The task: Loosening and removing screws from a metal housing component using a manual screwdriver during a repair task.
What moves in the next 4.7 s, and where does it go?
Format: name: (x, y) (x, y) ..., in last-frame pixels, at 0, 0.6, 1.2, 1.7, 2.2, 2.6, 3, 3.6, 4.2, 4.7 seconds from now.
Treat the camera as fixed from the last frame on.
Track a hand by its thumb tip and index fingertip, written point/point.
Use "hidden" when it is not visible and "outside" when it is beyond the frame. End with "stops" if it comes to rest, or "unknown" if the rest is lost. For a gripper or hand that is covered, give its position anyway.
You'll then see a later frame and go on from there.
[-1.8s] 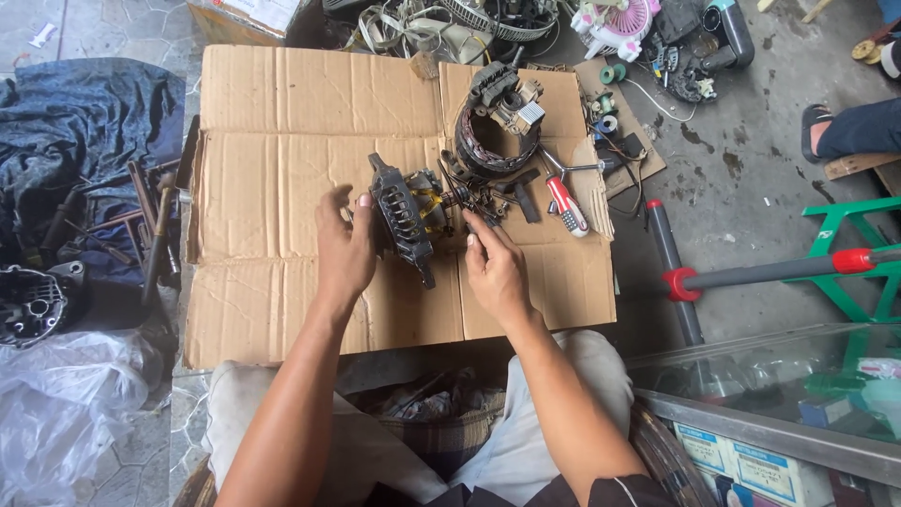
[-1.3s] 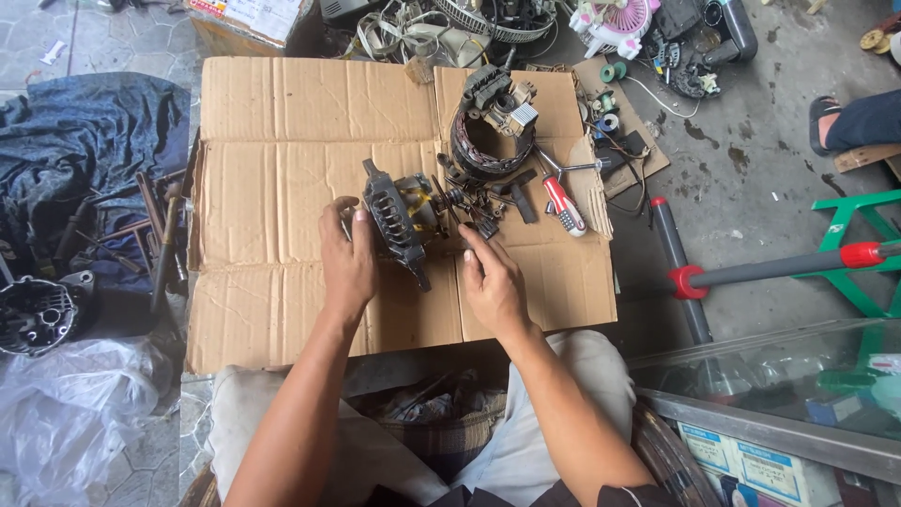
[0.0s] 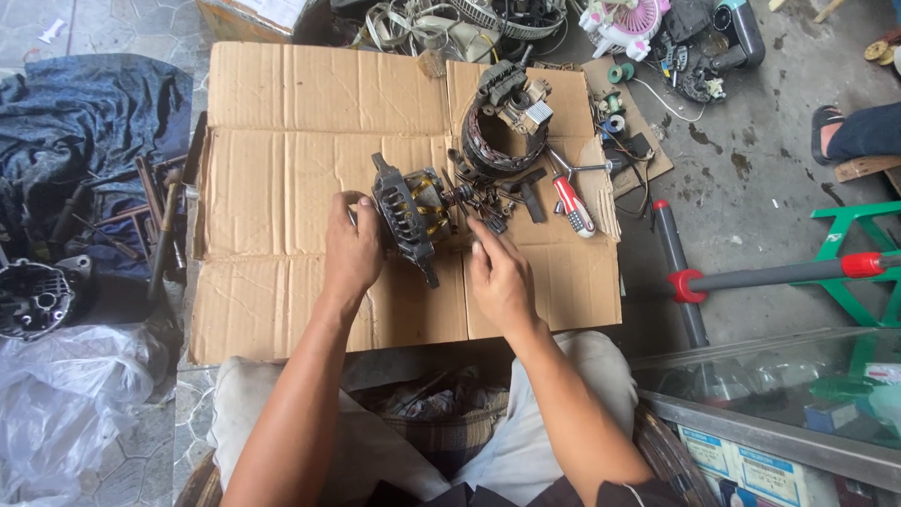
thin metal hand file: (466, 213) (466, 213) (470, 214) (486, 219) (479, 221) (463, 204) stops
right hand: (480, 248)/(466, 219) (479, 248)/(467, 219) (485, 252)/(472, 223) (509, 243)/(494, 222) (486, 245)/(487, 219) (478, 239)/(465, 211) stops

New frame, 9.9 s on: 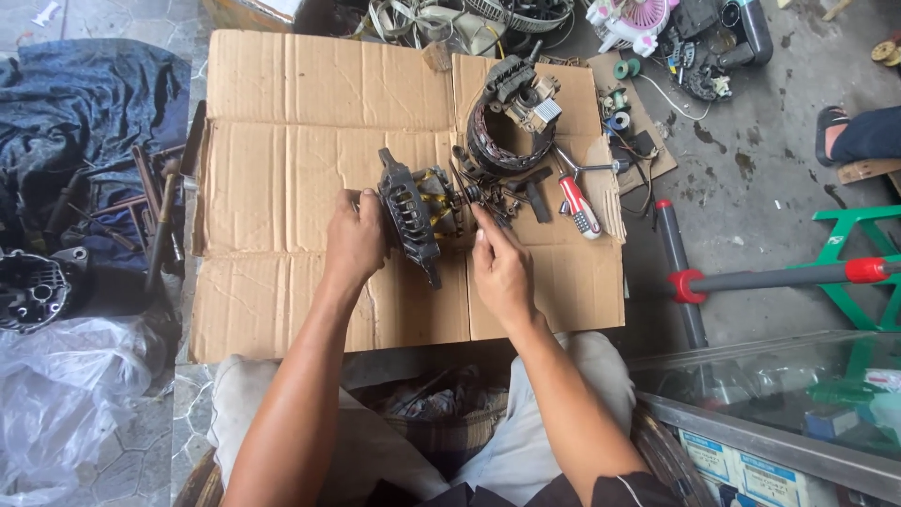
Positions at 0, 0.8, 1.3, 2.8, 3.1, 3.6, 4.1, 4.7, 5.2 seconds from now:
left hand: (370, 191)/(372, 202) (371, 190)/(372, 201) (371, 187)/(373, 200) (377, 208)/(369, 188) (372, 199)/(370, 190) stops

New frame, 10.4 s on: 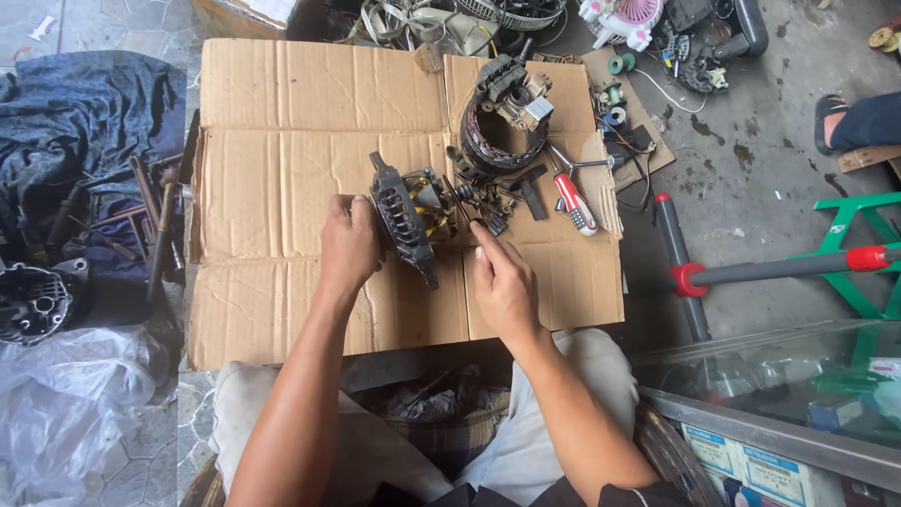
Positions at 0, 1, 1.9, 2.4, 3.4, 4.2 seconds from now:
thin metal hand file: (467, 217) (484, 203) (461, 204) (465, 213) (459, 200) (463, 206)
right hand: (482, 254)/(469, 225) (490, 234)/(484, 201) (480, 245)/(466, 210) (484, 255)/(467, 220) (478, 242)/(463, 205) (480, 248)/(464, 213)

